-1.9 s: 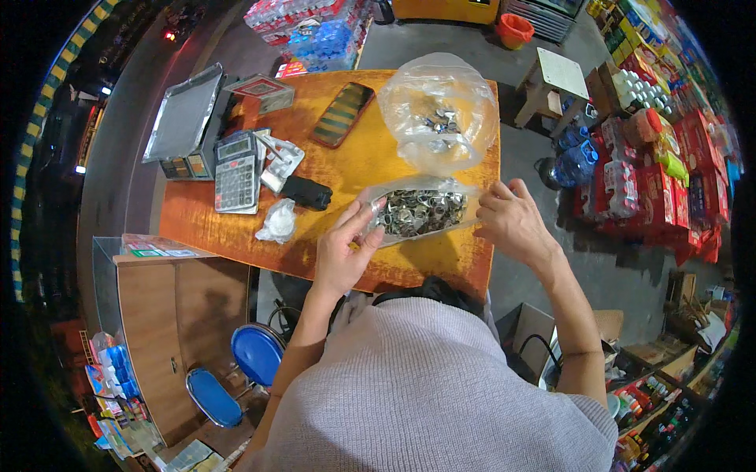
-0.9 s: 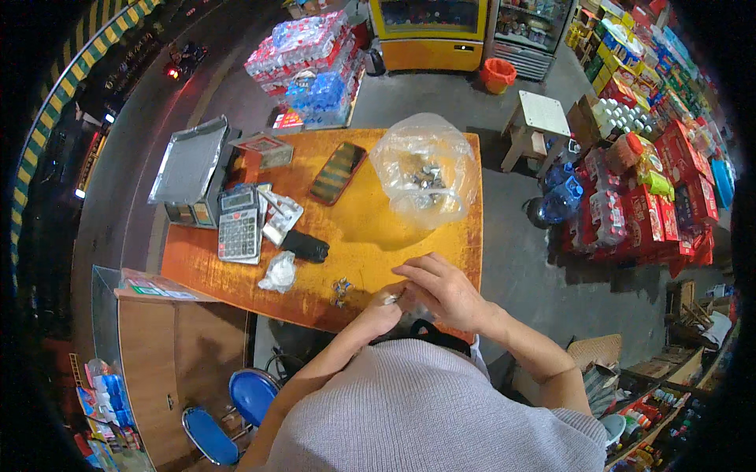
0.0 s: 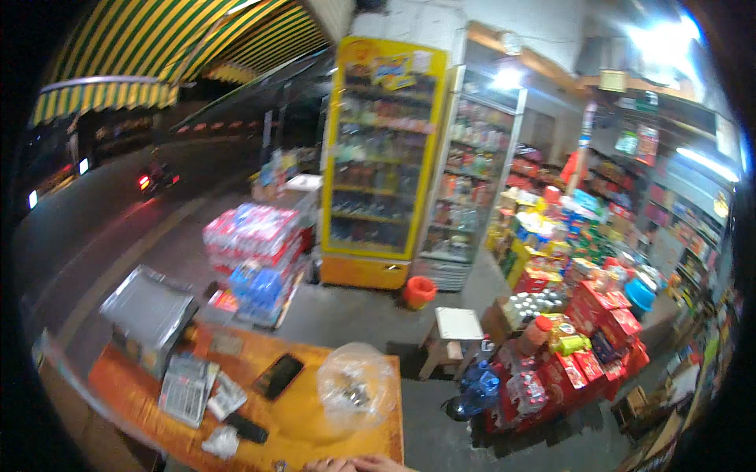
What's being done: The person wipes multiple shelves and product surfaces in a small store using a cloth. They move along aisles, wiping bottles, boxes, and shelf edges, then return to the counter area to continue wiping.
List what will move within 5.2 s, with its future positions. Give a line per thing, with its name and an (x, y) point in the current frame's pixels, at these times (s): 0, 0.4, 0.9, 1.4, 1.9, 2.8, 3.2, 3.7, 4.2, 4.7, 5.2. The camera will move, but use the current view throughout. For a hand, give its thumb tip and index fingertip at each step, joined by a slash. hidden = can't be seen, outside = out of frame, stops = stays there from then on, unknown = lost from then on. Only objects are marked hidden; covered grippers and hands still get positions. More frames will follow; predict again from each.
clear plastic bag full of metal clips: (359, 468) (360, 468) outside outside (350, 468) (349, 467) (356, 461) (362, 438) stops
small crumpled plastic bag with a few metal parts: (221, 442) (221, 442) (221, 442) (221, 442) (221, 442) (221, 442) (221, 442) (227, 439) outside outside outside
left hand: (353, 471)/(351, 469) outside (352, 458)/(357, 454) (359, 465)/(356, 465) (354, 467)/(361, 463) outside outside (230, 450)/(215, 434) (285, 471)/(283, 468) outside outside
right hand: (353, 457)/(348, 461) (369, 447)/(372, 452) (368, 449)/(371, 452) (360, 461)/(348, 456) (370, 470)/(363, 469) (364, 467)/(361, 465) (369, 452)/(368, 449) (328, 464)/(319, 460) (296, 470)/(277, 455) outside/(321, 462) outside

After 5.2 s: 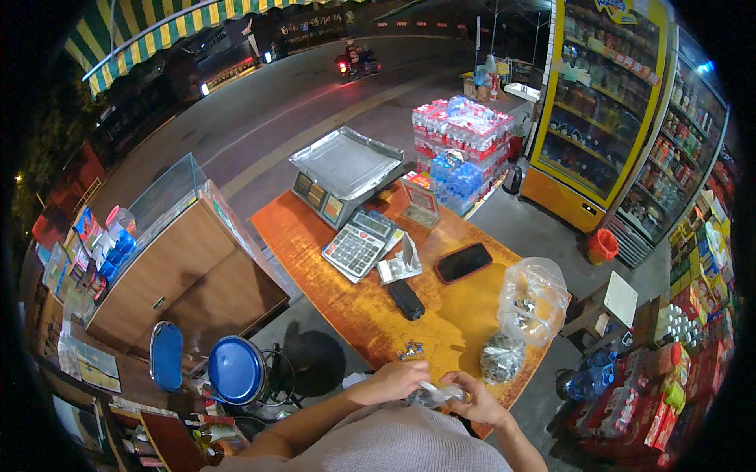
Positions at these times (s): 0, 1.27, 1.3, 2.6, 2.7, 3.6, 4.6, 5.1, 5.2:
small crumpled plastic bag with a few metal parts: (435, 394) (467, 386) (466, 387) (459, 408) (451, 404) (426, 407) (276, 360) (319, 368) (336, 369)
left hand: (418, 387)/(425, 384) (456, 394)/(458, 384) (457, 388)/(458, 379) (416, 396)/(410, 384) (420, 383)/(413, 376) (392, 399)/(393, 391) (213, 333)/(225, 322) (267, 341)/(277, 333) (292, 339)/(303, 329)
right hand: (451, 399)/(447, 384) (466, 382)/(465, 370) (464, 381)/(463, 371) (505, 417)/(495, 409) (482, 419)/(478, 407) (460, 437)/(444, 418) (427, 362)/(426, 343) (406, 352)/(410, 344) (414, 353)/(419, 348)

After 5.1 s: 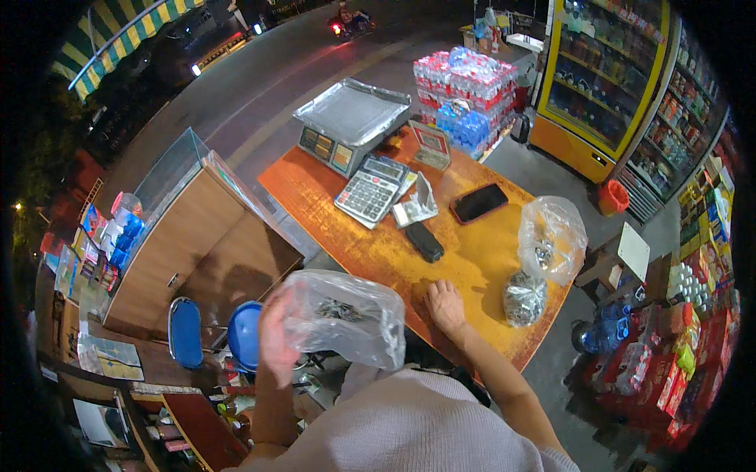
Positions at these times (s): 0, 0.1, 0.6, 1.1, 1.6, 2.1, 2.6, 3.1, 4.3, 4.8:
small crumpled plastic bag with a few metal parts: (340, 316) (358, 315) (462, 306) (476, 314) (463, 313) (459, 304) (466, 305) (446, 355) (450, 311) (461, 286)
left hand: (285, 293)/(294, 284) (311, 287)/(322, 276) (419, 263)/(432, 255) (451, 298)/(447, 288) (434, 314)/(432, 301) (404, 302)/(404, 270) (369, 282)/(369, 255) (421, 317)/(439, 298) (434, 309)/(426, 312) (434, 294)/(456, 293)
right hand: (426, 298)/(430, 290) (434, 299)/(439, 293) (454, 321)/(458, 318) (523, 331)/(515, 331) (460, 289)/(452, 291) (475, 342)/(486, 334) (505, 345)/(504, 331) (417, 369)/(416, 356) (446, 317)/(443, 332) (457, 327)/(462, 319)

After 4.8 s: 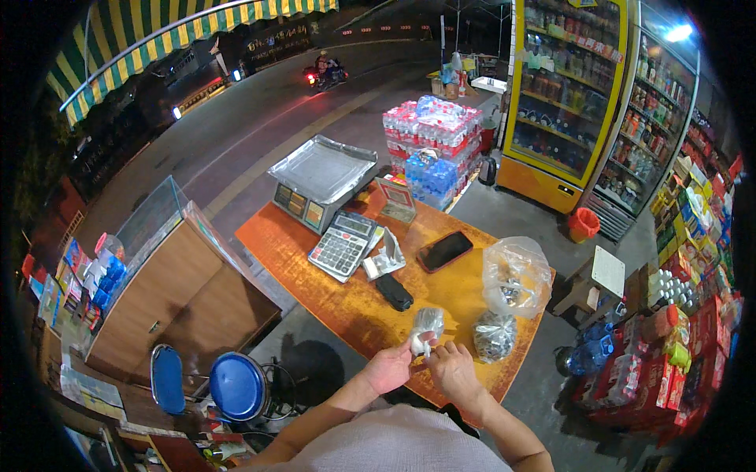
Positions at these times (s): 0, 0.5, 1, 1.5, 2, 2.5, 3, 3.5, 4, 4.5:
small crumpled plastic bag with a few metal parts: (426, 329) (416, 329) (422, 340) (406, 342) (390, 343) (382, 336) (388, 336) (379, 331) stops
large clear plastic bag with a few metal clips: (516, 277) (516, 277) (516, 277) (516, 277) (516, 277) (508, 272) (517, 243) (434, 391) (487, 359) (448, 316)
left hand: (405, 339)/(426, 337) (408, 336)/(439, 335) (418, 362)/(420, 352) (419, 373)/(421, 367) (386, 350)/(389, 343) (376, 334)/(377, 328) (400, 339)/(395, 314) (462, 363)/(483, 358) (476, 380)/(498, 359) (450, 314)/(450, 311)
right hand: (430, 368)/(435, 360) (432, 348)/(433, 329) (428, 362)/(424, 341) (413, 373)/(418, 355) (451, 331)/(463, 305) (509, 289)/(520, 261) (527, 219)/(530, 224) (480, 396)/(476, 380) (513, 271)/(512, 283) (489, 283)/(484, 304)

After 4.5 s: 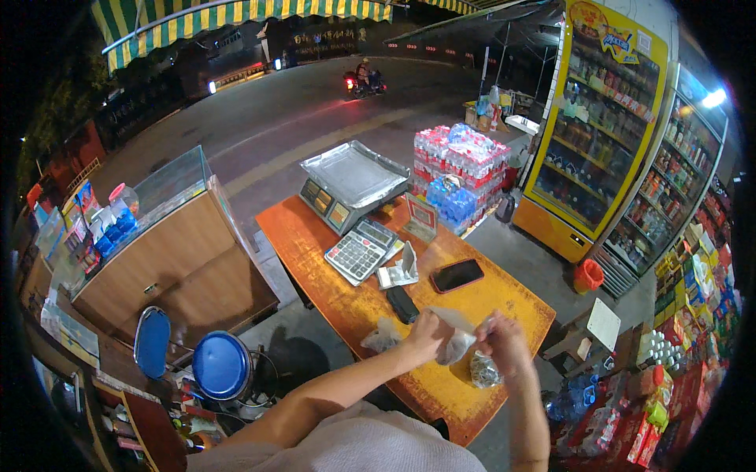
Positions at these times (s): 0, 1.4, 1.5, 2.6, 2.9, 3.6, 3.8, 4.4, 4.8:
clear plastic bag full of metal clips: (484, 368) (484, 368) (484, 368) (484, 368) (484, 368) (484, 354) (473, 359) (375, 450) (387, 421)
small crumpled plastic bag with a few metal parts: (382, 337) (382, 337) (382, 337) (382, 337) (382, 337) (400, 362) (397, 389) (310, 411) (323, 434)
large clear plastic bag with a few metal clips: (454, 335) (457, 341) (452, 330) hidden hidden (430, 373) (431, 377) (322, 431) (332, 449)
left hand: (455, 334)/(454, 331) (436, 322)/(462, 330) (432, 314)/(462, 322) (432, 369)/(437, 348) (434, 387)/(441, 382) (413, 379)/(424, 352) (421, 390)/(430, 369) (319, 412)/(321, 409) (329, 436)/(329, 434)
right hand: (498, 310)/(491, 329) (471, 366)/(469, 368) (475, 368)/(479, 363) (433, 371)/(443, 343) (434, 375)/(441, 374) (471, 367)/(501, 345) (466, 376)/(489, 351) (391, 448)/(394, 434) (390, 455)/(402, 443)

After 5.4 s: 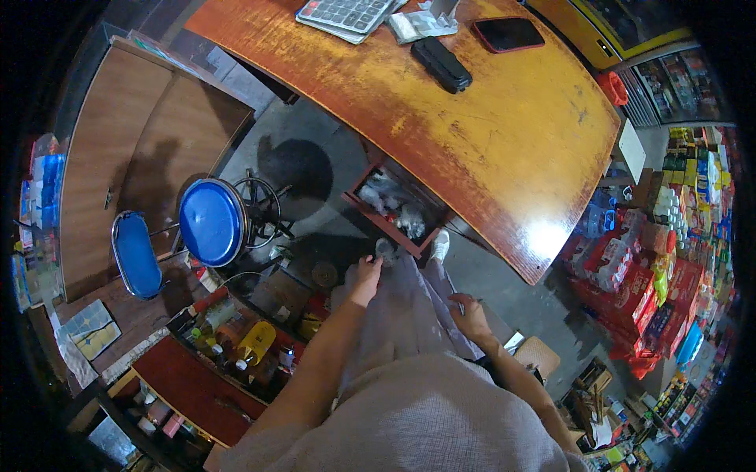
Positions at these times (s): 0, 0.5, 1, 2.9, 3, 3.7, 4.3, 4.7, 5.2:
red-brown wooden drawer: (396, 208) (396, 208) (408, 232) hidden hidden hidden hidden hidden hidden
left hand: (381, 256)/(370, 255) (366, 212)/(354, 202) (429, 186)/(394, 181) (575, 271)/(577, 260) (577, 270)/(575, 262) (575, 114)/(566, 90) (558, 81)/(553, 81) (522, 85)/(519, 87) outside/(443, 1)
right hand: (452, 308)/(452, 298) (525, 232)/(525, 223) (522, 235)/(522, 231) (586, 296)/(581, 292) (587, 299)/(583, 296) (624, 183)/(618, 185) (617, 108)/(615, 110) (606, 73)/(604, 72) outside

